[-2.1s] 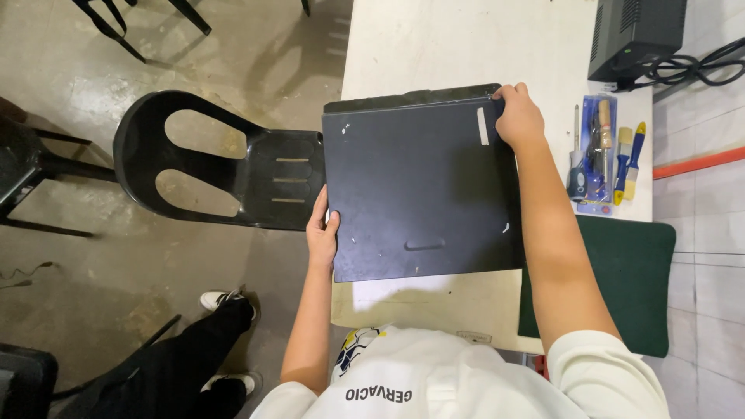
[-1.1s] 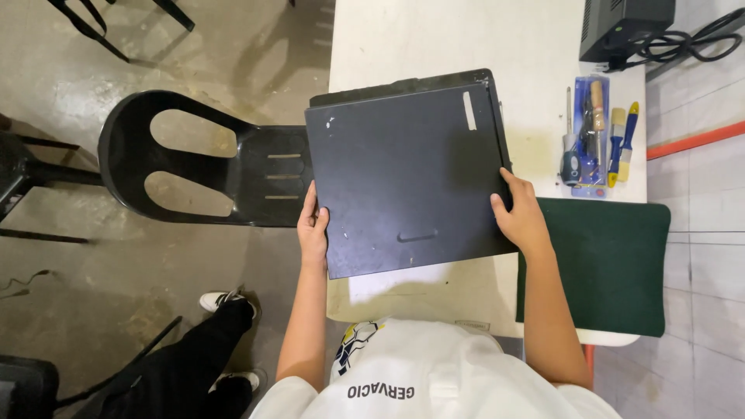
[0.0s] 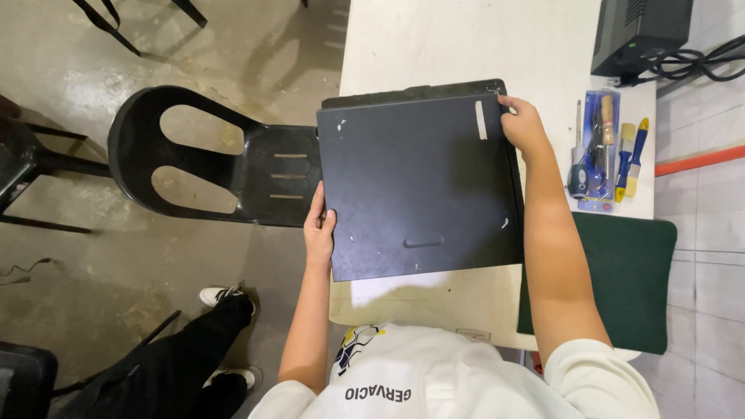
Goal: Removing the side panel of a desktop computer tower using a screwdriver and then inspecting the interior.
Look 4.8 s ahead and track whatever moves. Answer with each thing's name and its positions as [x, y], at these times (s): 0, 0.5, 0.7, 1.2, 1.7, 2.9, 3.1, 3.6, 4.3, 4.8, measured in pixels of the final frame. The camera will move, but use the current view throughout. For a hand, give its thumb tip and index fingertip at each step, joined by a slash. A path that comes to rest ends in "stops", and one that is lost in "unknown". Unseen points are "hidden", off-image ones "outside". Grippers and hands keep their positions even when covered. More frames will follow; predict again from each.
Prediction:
long screwdriver with black handle: hidden hidden hidden hidden hidden [513, 172] [510, 169] [600, 286] [601, 342] [614, 309]
left hand: [332, 208]/[321, 184] [335, 209]/[325, 186] [335, 211]/[325, 186] [338, 210]/[325, 182] [341, 208]/[325, 179] [366, 274]/[330, 228] [367, 276]/[351, 238] [562, 237]/[571, 234] [572, 128]/[571, 132] [638, 204]/[630, 208]
right hand: [508, 120]/[498, 99] [504, 131]/[518, 113] [509, 186]/[521, 167] [508, 266]/[525, 236] [509, 266]/[530, 224] [525, 205]/[531, 198] [498, 193]/[519, 187] [572, 304]/[587, 299] [576, 357]/[581, 359] [585, 335]/[596, 322]

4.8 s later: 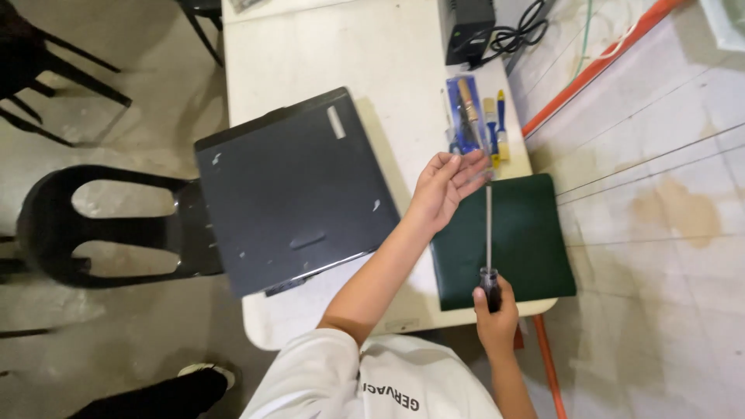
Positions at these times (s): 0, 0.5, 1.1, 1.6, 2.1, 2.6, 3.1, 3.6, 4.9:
long screwdriver with black handle: [489, 258] [407, 320] [339, 364] [339, 359] [324, 351] [324, 353] [312, 355] [320, 351] [323, 357]
left hand: [458, 158]/[454, 164] [372, 252]/[369, 254] [291, 309]/[294, 308] [319, 276]/[325, 272] [297, 276]/[304, 271] [299, 274]/[305, 270] [330, 315]/[346, 311] [323, 318]/[334, 307] [340, 373]/[351, 352]
right hand: [479, 291]/[492, 277] [411, 341]/[426, 322] [361, 388]/[367, 363] [363, 378]/[364, 357] [346, 369]/[348, 349] [348, 368]/[344, 356] [344, 392]/[342, 362] [338, 391]/[352, 365] [356, 374]/[340, 380]

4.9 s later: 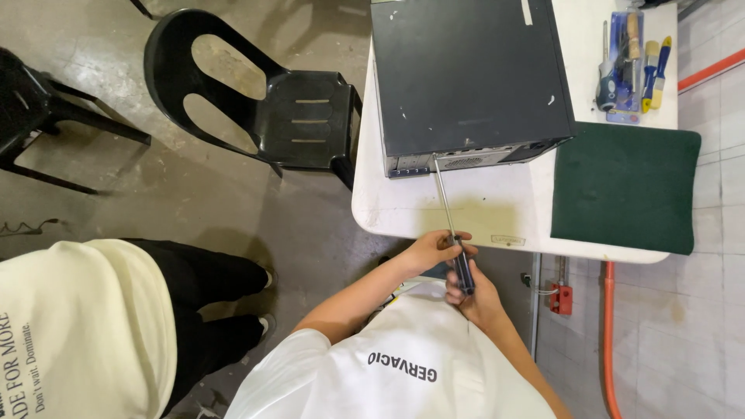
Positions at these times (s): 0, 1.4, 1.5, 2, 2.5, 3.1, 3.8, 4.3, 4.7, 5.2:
long screwdriver with black handle: [452, 228] [447, 225] [448, 224] [445, 225] [446, 225] [449, 225] [449, 228] [445, 227] [469, 238] [588, 211]
left hand: [462, 248]/[472, 235] [461, 242]/[456, 231] [461, 238]/[448, 235] [455, 245]/[462, 228] [463, 240]/[468, 230] [466, 241]/[450, 237] [468, 240]/[460, 233] [451, 226]/[445, 223] [415, 180]/[416, 178] [393, 96]/[365, 91]
right hand: [471, 256]/[448, 262] [471, 257]/[469, 256] [433, 278]/[460, 261] [461, 261]/[448, 272] [460, 264]/[451, 263] [459, 259]/[457, 253] [461, 254]/[443, 256] [452, 252]/[441, 252] [489, 254]/[465, 265] [577, 233]/[594, 231]

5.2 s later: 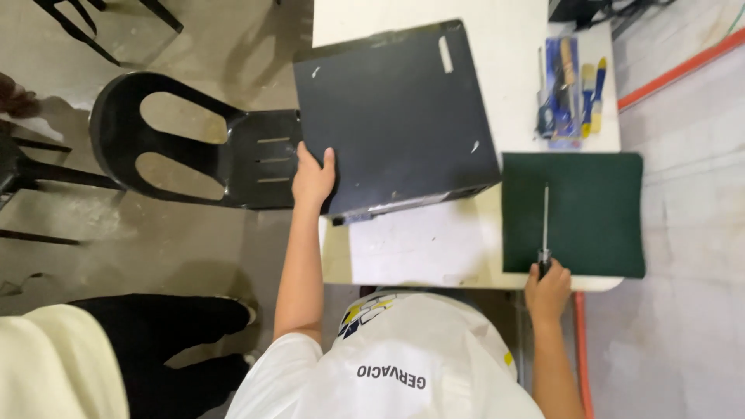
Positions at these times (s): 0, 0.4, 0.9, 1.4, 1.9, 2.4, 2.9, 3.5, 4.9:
black desktop computer tower: [393, 119] [404, 115] [405, 107] [400, 117] [417, 130] [471, 128] [447, 110] [416, 127] [329, 151]
long screwdriver with black handle: [545, 240] [547, 217] [515, 95] [517, 104] stops
left hand: [328, 151]/[302, 145] [332, 148]/[305, 143] [330, 147]/[305, 146] [313, 138]/[304, 147] [322, 158]/[322, 161] [360, 163]/[371, 173] [364, 159]/[355, 143] [399, 147]/[361, 109] [276, 136]/[267, 104]
right hand: [536, 263]/[553, 259] [547, 233]/[557, 224] [516, 103]/[524, 102] [481, 102]/[479, 97] [530, 96]/[527, 99] [569, 97]/[574, 87] [501, 99]/[513, 72] [431, 132]/[427, 91] [424, 208]/[416, 208]

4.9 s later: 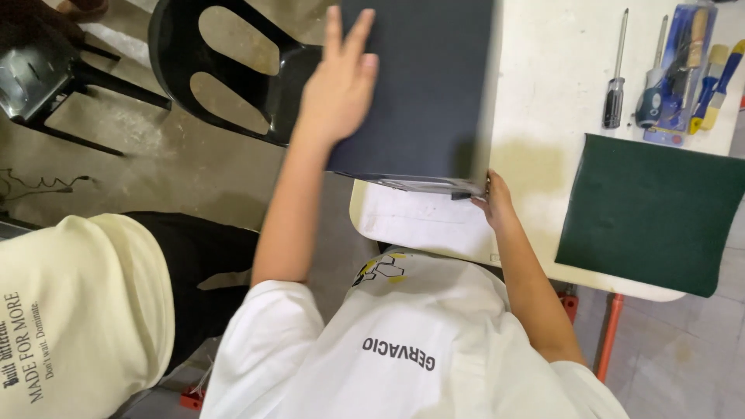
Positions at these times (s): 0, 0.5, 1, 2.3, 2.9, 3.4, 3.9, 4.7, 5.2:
black desktop computer tower: [410, 87] [380, 94] [462, 103] [472, 104] [499, 94] [485, 104] stops
long screwdriver with black handle: [617, 74] [617, 74] [617, 74] [596, 76] [637, 226] [418, 249] [411, 245] [406, 249] [409, 254]
left hand: [375, 54]/[369, 15] [275, 91]/[277, 92] [353, 125]/[353, 113] [386, 127]/[361, 104] [406, 97]/[388, 72] [415, 107]/[409, 77] stops
right hand: [490, 170]/[479, 168] [492, 146]/[488, 140] [574, 150]/[573, 141] [581, 115]/[609, 107] [589, 247]/[598, 216] [411, 279]/[420, 262] [400, 271]/[409, 258] [393, 275]/[404, 264] [397, 284]/[416, 268]

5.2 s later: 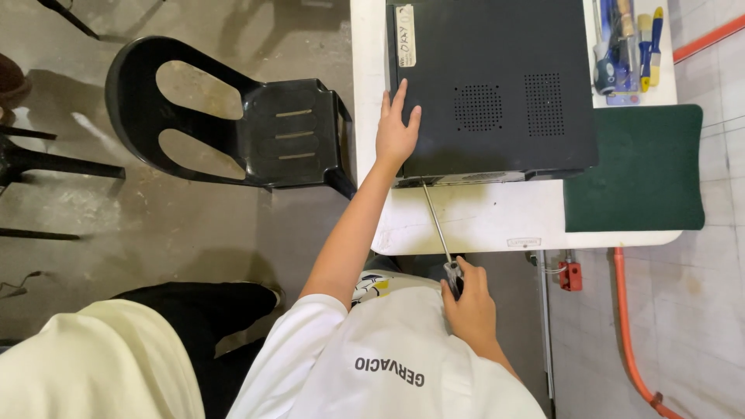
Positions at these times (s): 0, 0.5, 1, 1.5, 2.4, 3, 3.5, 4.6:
long screwdriver with black handle: [446, 249] [445, 245] [439, 253] [436, 256] [436, 257] [431, 253] [434, 249] [425, 254]
left hand: [417, 106]/[404, 80] [418, 106]/[405, 80] [417, 108]/[406, 82] [417, 108]/[406, 82] [417, 108]/[405, 84] [436, 247]/[440, 244] [444, 252]/[443, 233] [433, 242]/[437, 234]
right hand: [446, 282]/[459, 261] [447, 277]/[456, 259] [451, 262]/[430, 267] [442, 270]/[423, 273] [427, 276]/[437, 279] [449, 270]/[443, 261] [421, 281]/[436, 273] [435, 293]/[418, 286]

